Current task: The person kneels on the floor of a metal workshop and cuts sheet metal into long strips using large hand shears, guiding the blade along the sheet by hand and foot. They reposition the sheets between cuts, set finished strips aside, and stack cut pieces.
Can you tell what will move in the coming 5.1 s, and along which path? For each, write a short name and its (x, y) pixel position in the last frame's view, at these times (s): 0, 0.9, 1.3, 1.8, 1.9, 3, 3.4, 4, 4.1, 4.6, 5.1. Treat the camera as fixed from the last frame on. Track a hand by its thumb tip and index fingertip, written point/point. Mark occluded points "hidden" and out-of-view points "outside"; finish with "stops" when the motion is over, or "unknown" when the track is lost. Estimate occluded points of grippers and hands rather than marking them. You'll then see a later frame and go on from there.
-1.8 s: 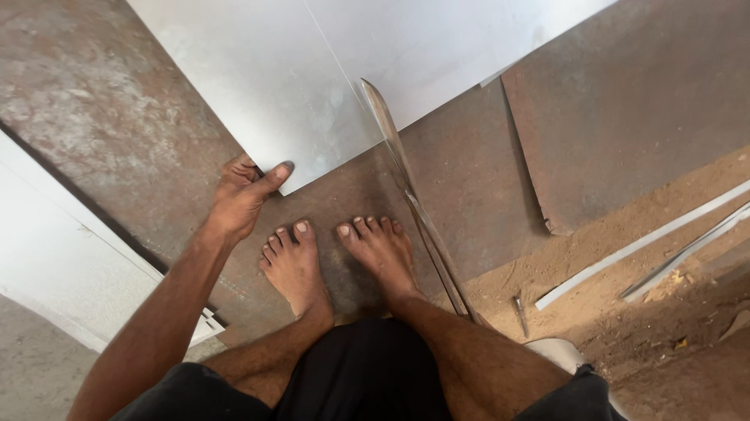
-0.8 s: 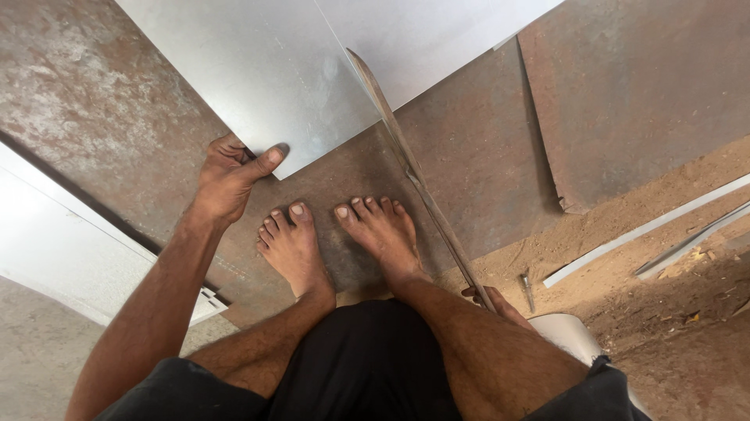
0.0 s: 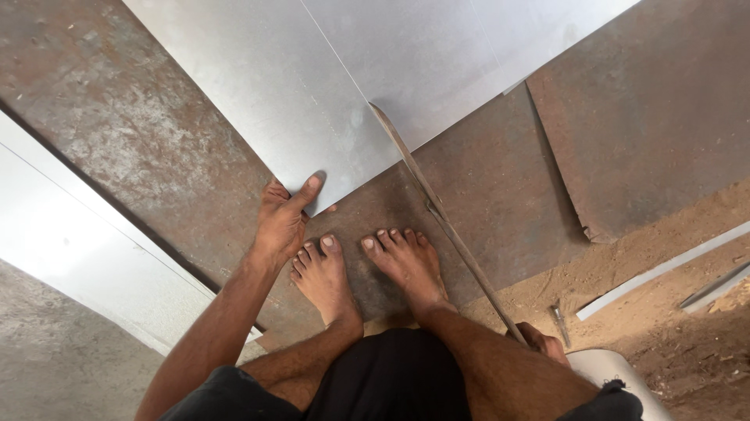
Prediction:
large metal hand shears: (436, 210) (427, 187) (409, 152) (417, 156) (416, 156) (346, 80) (352, 85) (342, 41) (344, 48) (345, 74) (300, 18)
large silver metal sheet: (369, 76) (393, 70) (437, 58) (474, 23) (473, 19) outside stops
long silver metal strip: hidden (283, 100) (291, 124) (283, 108) (281, 106) (260, 107) (245, 87) (183, 41) (183, 41) (189, 49) (158, 94)
left hand: (316, 180)/(315, 172) (331, 197)/(332, 189) (341, 223)/(346, 210) (309, 182)/(313, 173) (312, 184)/(314, 173) (332, 228)/(342, 224) (334, 216)/(344, 221) (474, 160)/(454, 129) (484, 164)/(449, 131) (412, 267)/(418, 212) (414, 353)/(456, 280)
right hand: (394, 266)/(369, 236) (391, 259)/(374, 238) (391, 269)/(369, 244) (491, 283)/(511, 301) (487, 287)/(496, 294) (442, 239)/(448, 195) (449, 227)/(453, 214) (446, 207)/(457, 190) (445, 213)/(454, 197) (442, 235)/(450, 222) (397, 195)/(400, 193)

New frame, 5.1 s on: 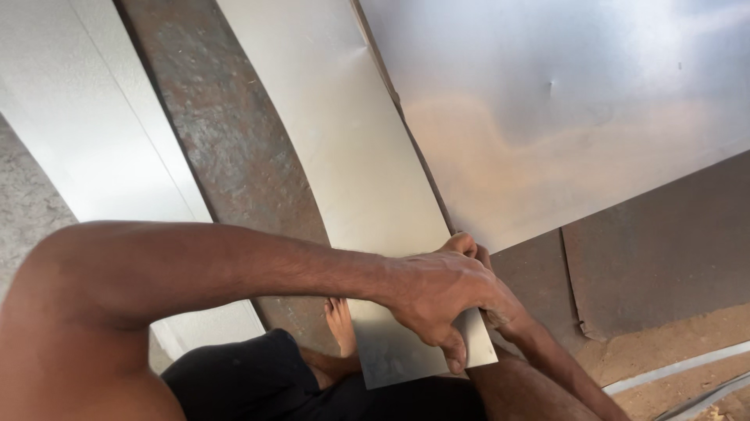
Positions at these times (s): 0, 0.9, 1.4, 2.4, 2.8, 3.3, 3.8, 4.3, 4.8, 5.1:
large metal hand shears: (402, 117) (388, 76) (388, 68) (366, 3) outside (393, 123) (423, 219) (406, 228) (468, 297) (471, 310)
large silver metal sheet: (557, 99) (557, 99) (557, 99) (557, 99) (557, 99) (557, 99) (557, 99) (574, 122) (496, 129) (474, 152)
long silver metal strip: (357, 164) (343, 167) (335, 145) (284, 195) (264, 180) (181, 163) (187, 174) stops
left hand: (459, 383)/(494, 335) (465, 420)/(504, 360) (461, 398)/(472, 337) outside/(455, 374) (424, 369)/(413, 325) (299, 311)/(304, 278) (349, 296)/(348, 273) (479, 233)/(454, 228) (359, 204)/(359, 190) (377, 227)/(375, 217)
right hand: (442, 260)/(437, 258) (449, 234)/(452, 224) (443, 225)/(449, 234) (402, 138)/(412, 131) (401, 130)/(418, 144) (431, 258)/(456, 253) (480, 330)/(493, 325) (469, 340)/(486, 331) (403, 324)/(423, 293) (423, 305)/(428, 297)

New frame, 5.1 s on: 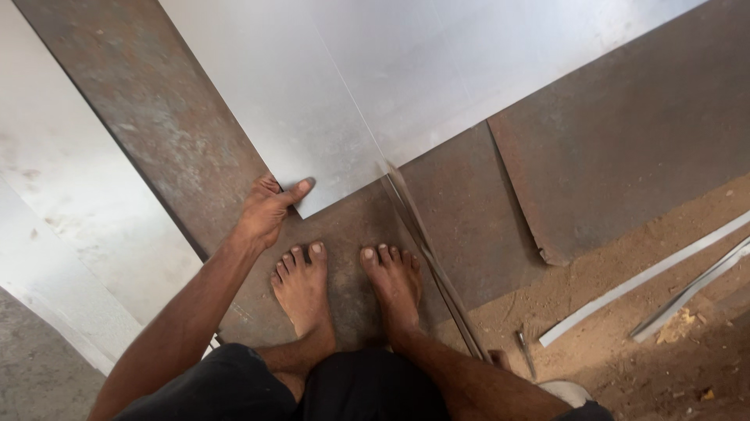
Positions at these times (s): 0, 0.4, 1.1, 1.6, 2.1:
large metal hand shears: (429, 257) (415, 233) (411, 231) (411, 235) (413, 240)
large silver metal sheet: (387, 76) (375, 98) (361, 127) (372, 106) (374, 101)

